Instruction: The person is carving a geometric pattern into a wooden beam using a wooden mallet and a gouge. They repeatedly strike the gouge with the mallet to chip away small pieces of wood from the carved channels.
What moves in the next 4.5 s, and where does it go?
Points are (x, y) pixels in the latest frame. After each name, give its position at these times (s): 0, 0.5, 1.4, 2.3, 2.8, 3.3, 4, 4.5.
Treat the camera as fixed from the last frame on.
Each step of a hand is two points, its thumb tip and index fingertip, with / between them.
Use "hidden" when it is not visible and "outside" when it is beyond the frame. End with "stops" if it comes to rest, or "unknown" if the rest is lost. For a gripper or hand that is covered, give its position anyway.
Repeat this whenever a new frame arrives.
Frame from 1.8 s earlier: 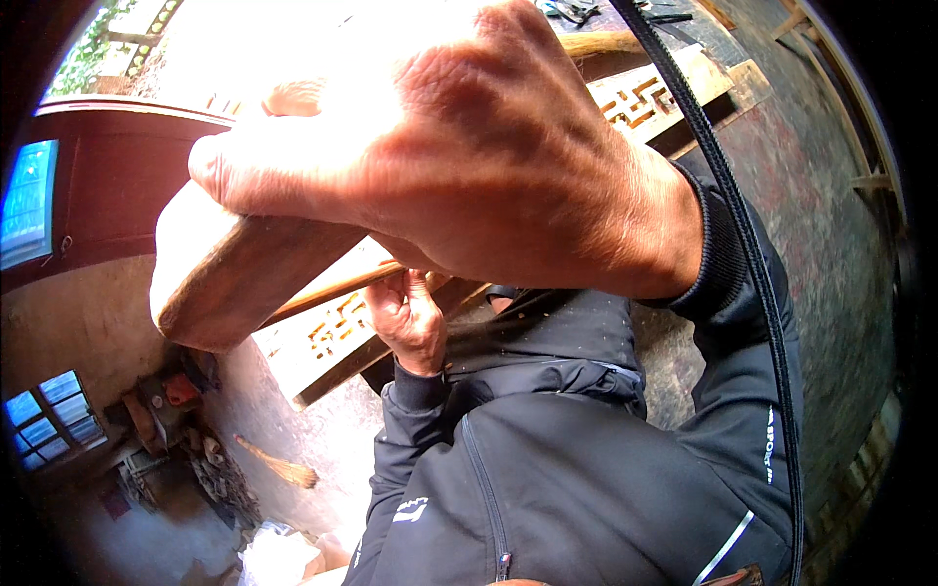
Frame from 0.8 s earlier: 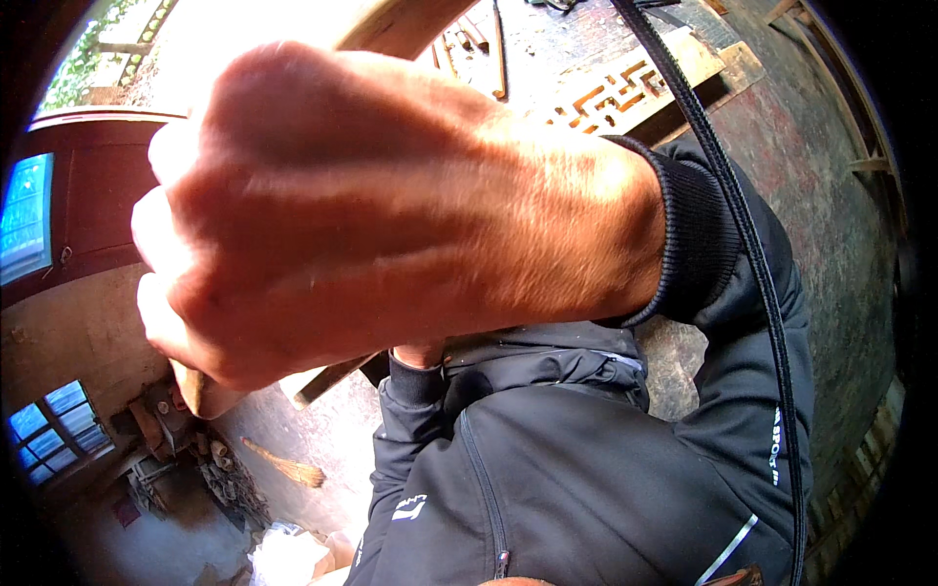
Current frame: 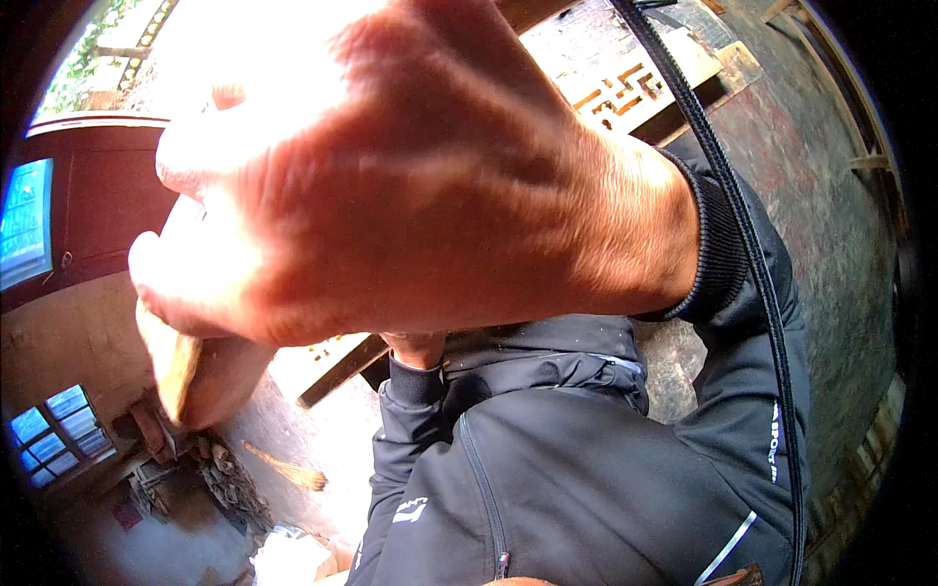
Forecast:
wooden mallet: (213, 366) (205, 349) (247, 301) (389, 172) (406, 166) (395, 174) (302, 188) (329, 141)
wood-handled gouge: hidden hidden hidden (348, 296) (359, 290) (350, 286) (391, 231) (428, 229)
left hand: (436, 280)/(398, 257) (444, 280)/(405, 257) (431, 257)/(425, 250) (426, 266)/(412, 254) (426, 264)/(419, 251) (424, 265)/(414, 251) (429, 249)/(424, 229) (431, 253)/(434, 240)
right hand: (293, 255)/(275, 238) (259, 250)/(255, 230) (323, 173)/(209, 180) (425, 134)/(311, 113) (445, 117)/(329, 102) (429, 133)/(318, 112) (362, 120)/(217, 124) (350, 84)/(211, 97)

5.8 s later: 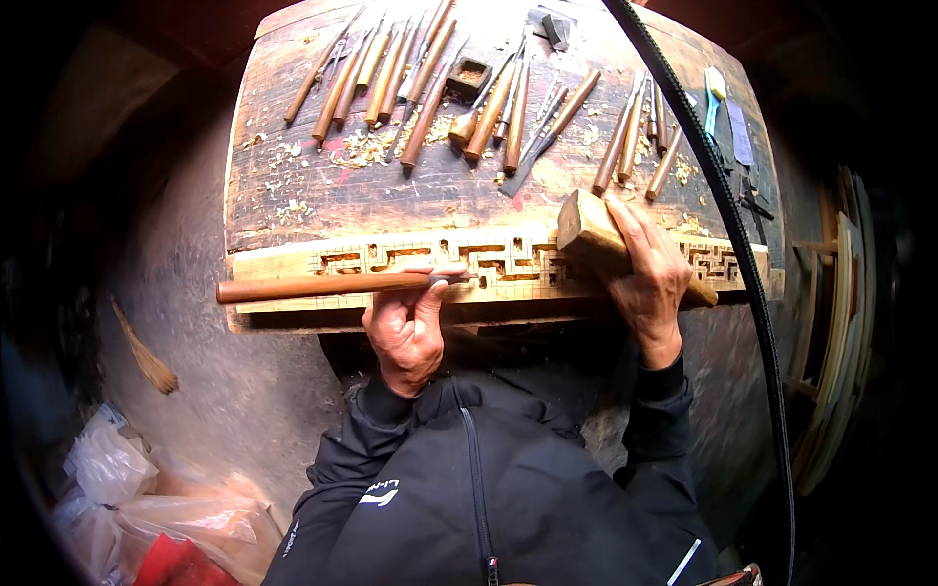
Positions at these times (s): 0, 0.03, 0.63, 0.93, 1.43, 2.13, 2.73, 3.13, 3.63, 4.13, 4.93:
wooden mallet: (608, 246) (609, 247) (607, 244) (607, 245) (607, 203) (626, 165) (661, 169) (589, 237) (562, 257) (565, 257) (574, 263)
wood-handled gouge: (347, 284) (348, 284) (355, 274) (356, 277) (400, 271) (475, 216) (341, 221) (359, 101) (423, 22) (356, 116) (336, 256)
left hand: (437, 283)/(428, 267) (439, 282)/(431, 267) (443, 278)/(439, 262) (445, 277)/(444, 263) (451, 279)/(468, 258) (466, 259)/(477, 239) (426, 248)/(419, 234) (436, 140)/(431, 132) (448, 66)/(438, 50) (416, 141)/(414, 129) (429, 269)/(420, 255)
right hand: (605, 250)/(613, 199) (605, 249)/(613, 199) (608, 254)/(614, 199) (607, 254)/(614, 200) (580, 206)/(595, 133) (671, 81)/outside (622, 200)/(656, 105) (581, 254)/(589, 196) (573, 289)/(566, 231) (576, 283)/(571, 228) (581, 275)/(581, 222)

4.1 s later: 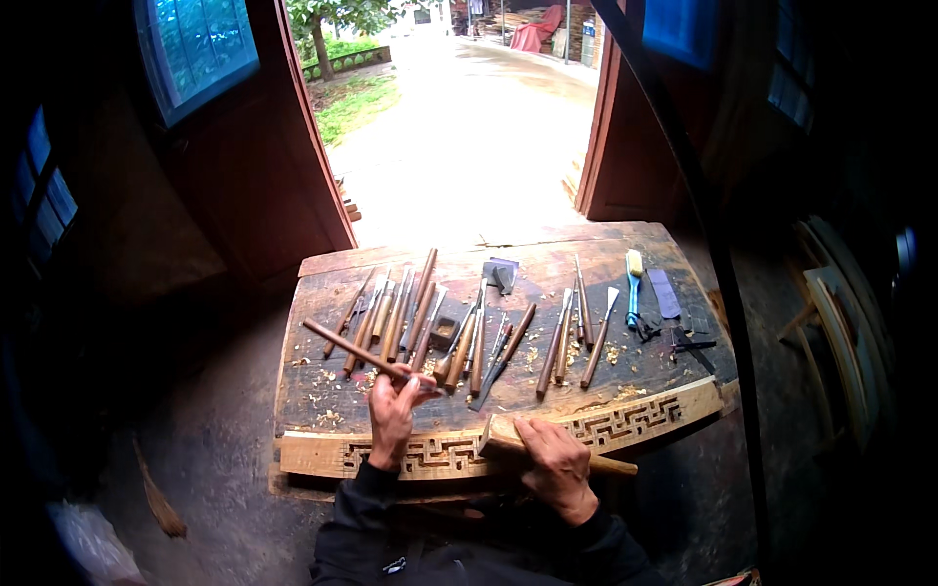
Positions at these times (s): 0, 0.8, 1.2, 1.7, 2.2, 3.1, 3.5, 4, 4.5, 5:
wooden mallet: (520, 444) (527, 447) (525, 447) (524, 444) (524, 446) (522, 447) (521, 445) (523, 438) (521, 365) (571, 349)
wood-handled gouge: (372, 359) (359, 448) (359, 448) (366, 456) (365, 462) (369, 461) (373, 461) (392, 451) (478, 440) (482, 439)
left hand: (411, 377)/(409, 369) (423, 461)/(416, 451) (424, 462)/(417, 452) (433, 463)/(428, 458) (437, 466)/(427, 461) (441, 470)/(433, 462) (442, 469)/(435, 461) (446, 468)/(445, 455) (454, 465)/(458, 446) (462, 462)/(458, 446)
right hand: (535, 461)/(519, 422) (537, 455)/(523, 417) (535, 454)/(525, 417) (536, 452)/(525, 416) (536, 454)/(525, 417) (535, 455)/(524, 419) (535, 454)/(523, 418) (532, 444)/(518, 406) (510, 389)/(503, 337) (540, 375)/(556, 320)

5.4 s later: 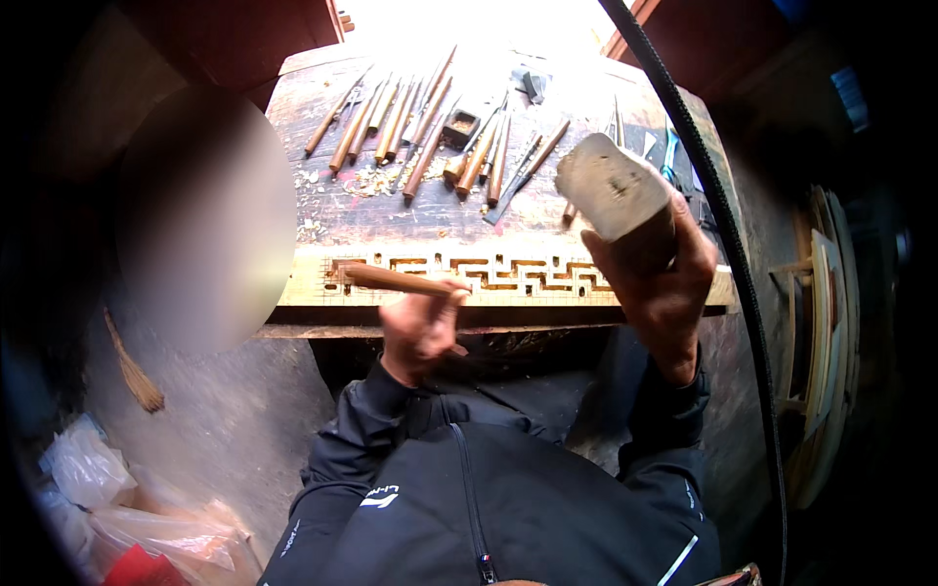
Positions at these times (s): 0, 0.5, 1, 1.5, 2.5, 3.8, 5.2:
wooden mallet: (630, 212) (568, 255) (552, 257) (551, 258) (372, 49) (516, 202) (505, 224)
wood-handled gouge: (410, 284) (353, 270) (354, 279) (355, 268) (373, 256) (360, 264) hidden
left hand: (456, 288)/(451, 280) (438, 283)/(418, 270) (442, 284)/(425, 276) (444, 280)/(428, 272) (448, 280)/(432, 256) (436, 282)/(418, 260) (442, 298)/(440, 277)
right hand: (588, 236)/(623, 169) (541, 280)/(560, 241) (531, 284)/(549, 245) (531, 284)/(547, 246) (480, 150)/(469, 75) (504, 205)/(505, 174) (532, 178)/(543, 172)

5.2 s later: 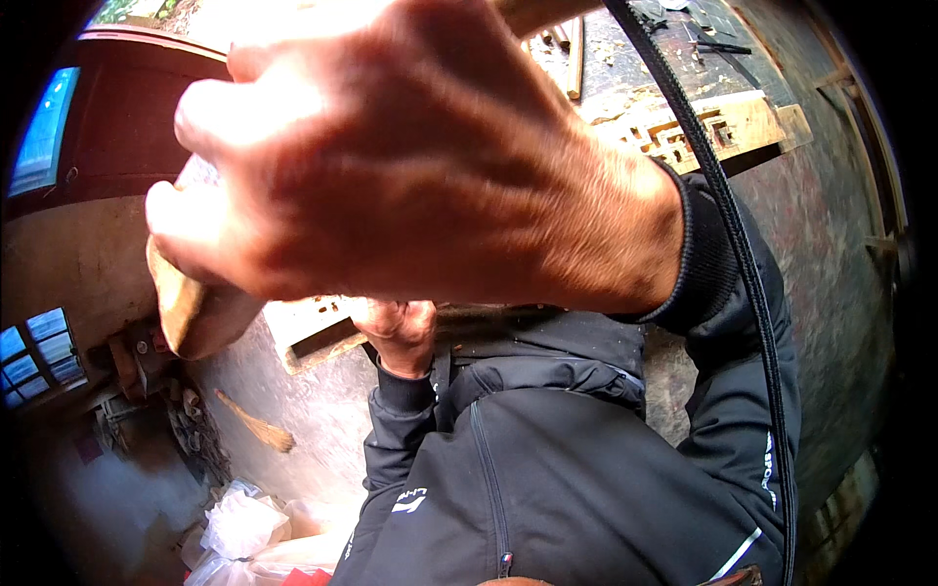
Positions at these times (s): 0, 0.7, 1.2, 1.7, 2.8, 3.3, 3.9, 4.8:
wooden mallet: (213, 300) (284, 193) (298, 200) (258, 224) (298, 190) (314, 197) (295, 212) (272, 126)
wood-handled gouge: hidden (327, 258) (334, 258) (319, 262) (302, 279) (316, 273) (323, 272) (363, 282)
left hand: (417, 275)/(402, 257) (393, 256)/(372, 249) (402, 259)/(381, 247) (405, 275)/(396, 270) (381, 275)/(357, 253) (399, 265)/(382, 255) (409, 265)/(386, 251) (426, 262)/(412, 253)
right hand: (247, 207)/(217, 219) (319, 211)/(233, 192) (302, 212)/(238, 197) (287, 206)/(236, 196) (304, 192)/(242, 196) (313, 183)/(243, 174) (302, 174)/(220, 161) (313, 150)/(206, 104)

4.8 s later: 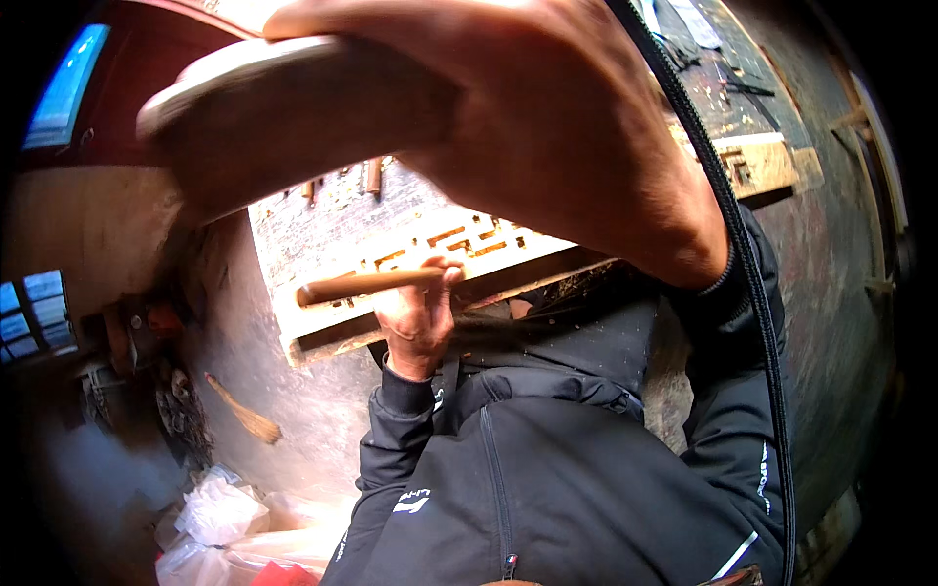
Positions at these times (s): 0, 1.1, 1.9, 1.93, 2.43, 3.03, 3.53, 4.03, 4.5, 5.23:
wooden mallet: (344, 110) (467, 122) (347, 180) (352, 168) (380, 215) (450, 159) (495, 166) (476, 169) (469, 175) (264, 136)
wood-handled gouge: (384, 281) (353, 269) (413, 238) (413, 233) (438, 249) (453, 248) (347, 289) (351, 283) (352, 284) (368, 251)
left hand: (449, 268)/(437, 258) (445, 264)/(422, 252) (458, 255)/(439, 248) (459, 255)/(439, 248) (468, 259)/(447, 252) (460, 253)/(448, 241) (422, 273)/(411, 264) (429, 270)/(417, 264) (430, 270)/(418, 262) (437, 263)/(424, 255)
right hand: (376, 142)/(285, 71) (463, 157)/(427, 89) (338, 140)/(280, 117) (337, 137)/(272, 111) (390, 173)/(284, 131) (492, 151)/(363, 84) (524, 159)/(453, 89) (520, 166)/(437, 99) (511, 171)/(426, 107) (356, 153)/(281, 136)

